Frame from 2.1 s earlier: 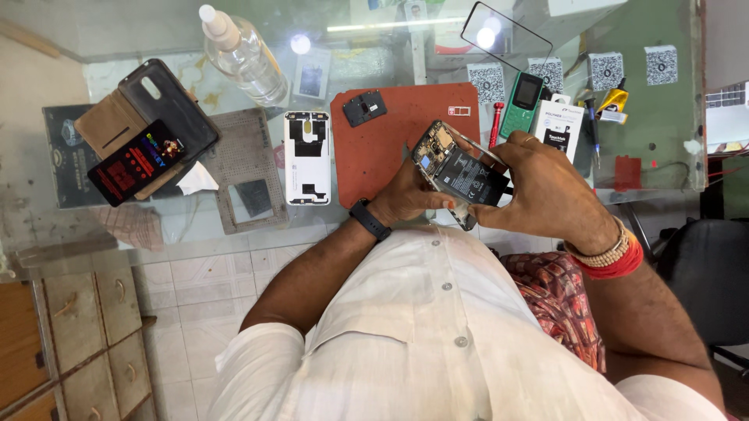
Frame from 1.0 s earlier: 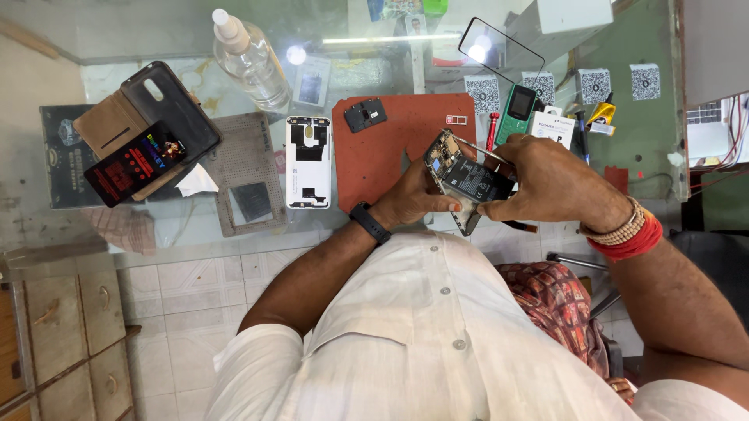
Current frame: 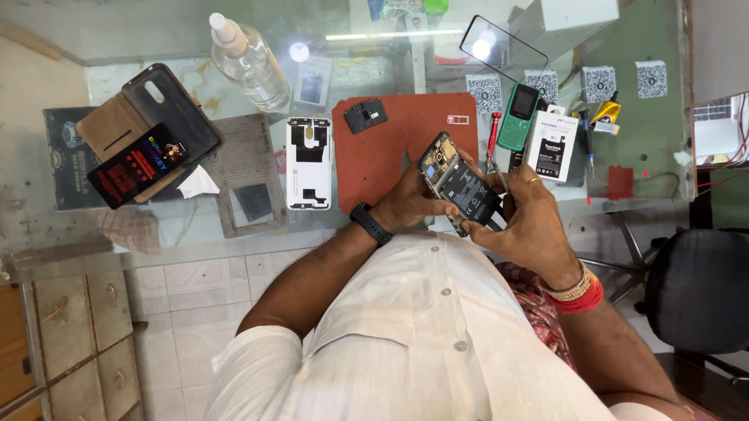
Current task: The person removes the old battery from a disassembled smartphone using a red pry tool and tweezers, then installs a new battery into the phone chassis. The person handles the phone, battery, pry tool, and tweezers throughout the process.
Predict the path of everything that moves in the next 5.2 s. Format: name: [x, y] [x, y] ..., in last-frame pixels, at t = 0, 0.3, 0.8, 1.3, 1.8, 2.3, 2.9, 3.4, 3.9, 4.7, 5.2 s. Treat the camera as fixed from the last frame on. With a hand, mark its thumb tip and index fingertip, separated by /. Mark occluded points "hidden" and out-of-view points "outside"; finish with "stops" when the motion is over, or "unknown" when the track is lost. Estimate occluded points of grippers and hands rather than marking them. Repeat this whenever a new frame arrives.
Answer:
opened smartphone chassis: [459, 182] [457, 184] [455, 182] [453, 177] [453, 176] [455, 175] [444, 174] [441, 174] [419, 176] [436, 180] [431, 182]
black battery with white adhesive strips: [469, 193] [467, 195] [466, 194] [468, 193] [469, 196] [476, 190] [519, 185] [563, 175] [637, 150] [669, 136] [644, 125]
metal tweezers: [497, 174] [500, 175] [501, 178] [503, 181] [499, 200] [507, 197] [558, 176] [611, 155] [678, 120] [706, 140] hidden
left hand: [457, 212]/[472, 156] [458, 217]/[470, 157] [455, 216]/[466, 155] [455, 215]/[465, 152] [454, 212]/[462, 153] [459, 209]/[466, 147] [449, 203]/[457, 145] [441, 201]/[462, 146] [411, 206]/[437, 143] [411, 202]/[440, 134] [397, 198]/[432, 136]
right hand: [466, 227]/[487, 183] [460, 226]/[484, 181] [456, 221]/[488, 179] [457, 217]/[493, 180] [458, 213]/[498, 185] [459, 205]/[506, 179] [488, 196]/[543, 176] [553, 216]/[549, 169] [664, 172]/[625, 137] [682, 131]/[677, 142] unknown

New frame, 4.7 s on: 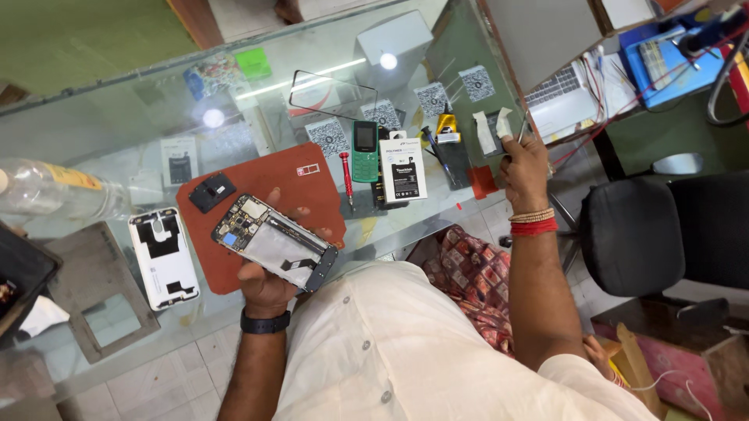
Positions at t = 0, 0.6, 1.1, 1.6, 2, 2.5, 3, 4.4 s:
opened smartphone chassis: [276, 242] [282, 240] [254, 240] [259, 237] [257, 243] [257, 244] [265, 228] [281, 212]
metal tweezers: [523, 127] hidden hidden hidden [332, 190] [356, 196] [344, 205] hidden
left hand: [241, 279]/[278, 193] [230, 277]/[270, 197] [189, 252]/[269, 215] [197, 245]/[268, 214] [239, 239]/[258, 218] [260, 255]/[249, 226] [268, 234]/[251, 209] [244, 209]/[230, 205]

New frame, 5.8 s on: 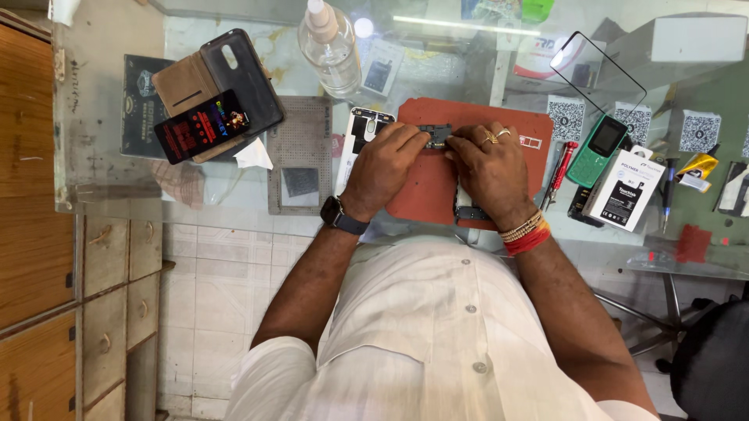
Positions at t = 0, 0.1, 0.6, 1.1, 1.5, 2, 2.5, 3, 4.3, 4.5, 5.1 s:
left hand: [415, 150]/[425, 136] [415, 151]/[425, 137] [411, 150]/[424, 133] [413, 148]/[426, 131] [470, 170]/[476, 157] [475, 170]/[475, 173] [476, 159]/[480, 163] [459, 139]/[455, 134] [463, 150]/[466, 141] stops
right hand: [448, 153]/[448, 140] [446, 153]/[446, 140] [438, 154]/[435, 145] [445, 141]/[448, 137] [505, 164]/[501, 166] [491, 171]/[490, 170] [493, 163]/[496, 153] [498, 128]/[500, 123] [487, 142]/[480, 124] [485, 144]/[479, 123] [480, 148]/[478, 122]

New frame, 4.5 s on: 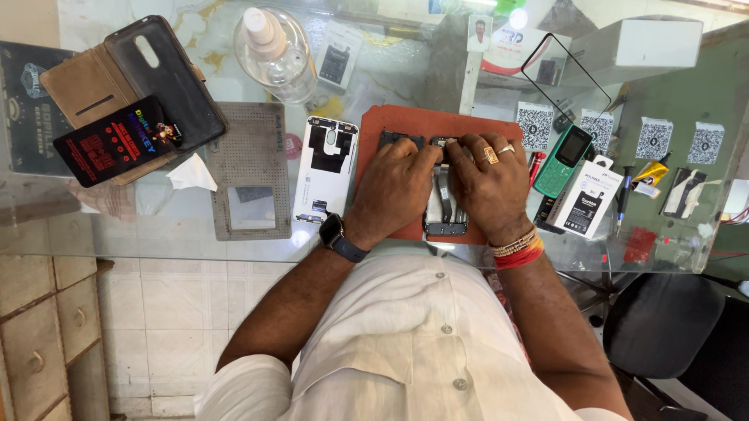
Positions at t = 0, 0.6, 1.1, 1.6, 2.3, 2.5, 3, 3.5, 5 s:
white printed battery box: [586, 200] [586, 200] [586, 200] [586, 200] [586, 200] [586, 200] [612, 227] [537, 275] [572, 229]
left hand: [431, 168]/[435, 160] [432, 168]/[436, 157] [428, 184]/[427, 172] [388, 213]/[387, 209] [437, 249]/[434, 247] [458, 257]/[454, 254] [530, 252]/[527, 226] [559, 298]/[578, 238] [609, 224]/[616, 220]
right hand: [455, 160]/[450, 140] [450, 164]/[448, 139] [494, 172]/[487, 160] [642, 231]/[649, 230] [678, 220]/[705, 224] [626, 215]/[660, 219] [575, 239]/[686, 225] [585, 261]/[579, 264] [618, 256]/[655, 244]

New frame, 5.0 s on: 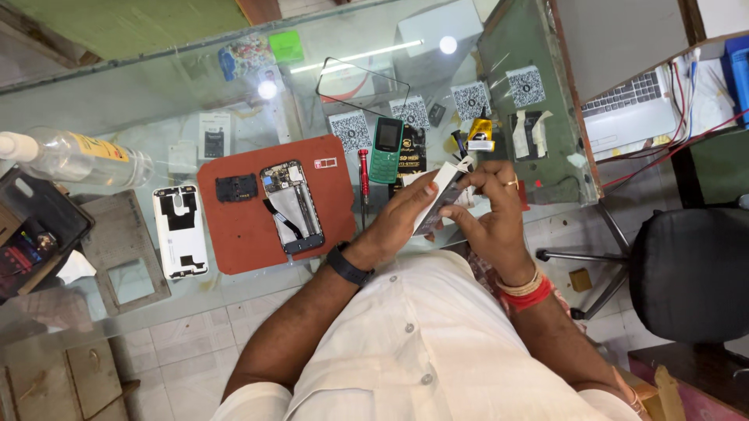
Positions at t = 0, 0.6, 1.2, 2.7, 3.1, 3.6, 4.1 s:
white tray with dark foam lining: [442, 198] [435, 142] [434, 120] stops
black battery with pink stickers: hidden [514, 178] [479, 186] [328, 241] [317, 246] stops
clear plastic battery sleeve: hidden [515, 177] [481, 185] [330, 243] [323, 249] [321, 246] [320, 244]
left hand: [426, 183]/[450, 177] [431, 136]/[423, 111] [466, 190]/[460, 180] [319, 236]/[324, 214] [331, 239]/[326, 233] [325, 241]/[320, 236] [324, 225]/[327, 218]
right hand: [442, 209]/[463, 185] [518, 180]/[538, 164] [484, 189]/[499, 167] [359, 245]/[363, 237] [345, 251]/[350, 248] [346, 244]/[346, 240] [319, 233]/[320, 231]

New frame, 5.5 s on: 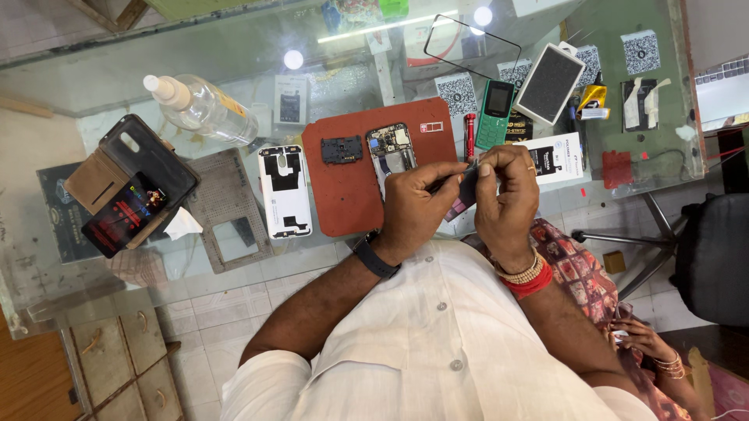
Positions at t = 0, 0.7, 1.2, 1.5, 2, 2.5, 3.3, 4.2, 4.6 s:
black battery with pink stickers: [460, 193] [458, 191] [460, 191] [452, 189] [455, 198] [468, 229] [490, 262] [459, 327] [515, 313]
clear plastic battery sleeve: [461, 189] [461, 186] [462, 187] [454, 183] [459, 191] [472, 226] [489, 261] [430, 314] [438, 306]
left hand: [456, 177]/[461, 164] [456, 173]/[454, 162] [455, 176]/[454, 162] [448, 172]/[445, 159] [453, 192]/[453, 180] [472, 233]/[461, 198] [461, 260]/[466, 251] [419, 323]/[417, 321] [425, 309]/[427, 303]
right hand: [486, 165]/[484, 168] [483, 164]/[487, 149] [486, 157]/[491, 156] [471, 168]/[483, 165] [493, 158]/[497, 155] [495, 207]/[485, 203] [520, 261]/[511, 255] [486, 333]/[478, 332] [546, 316]/[531, 316]

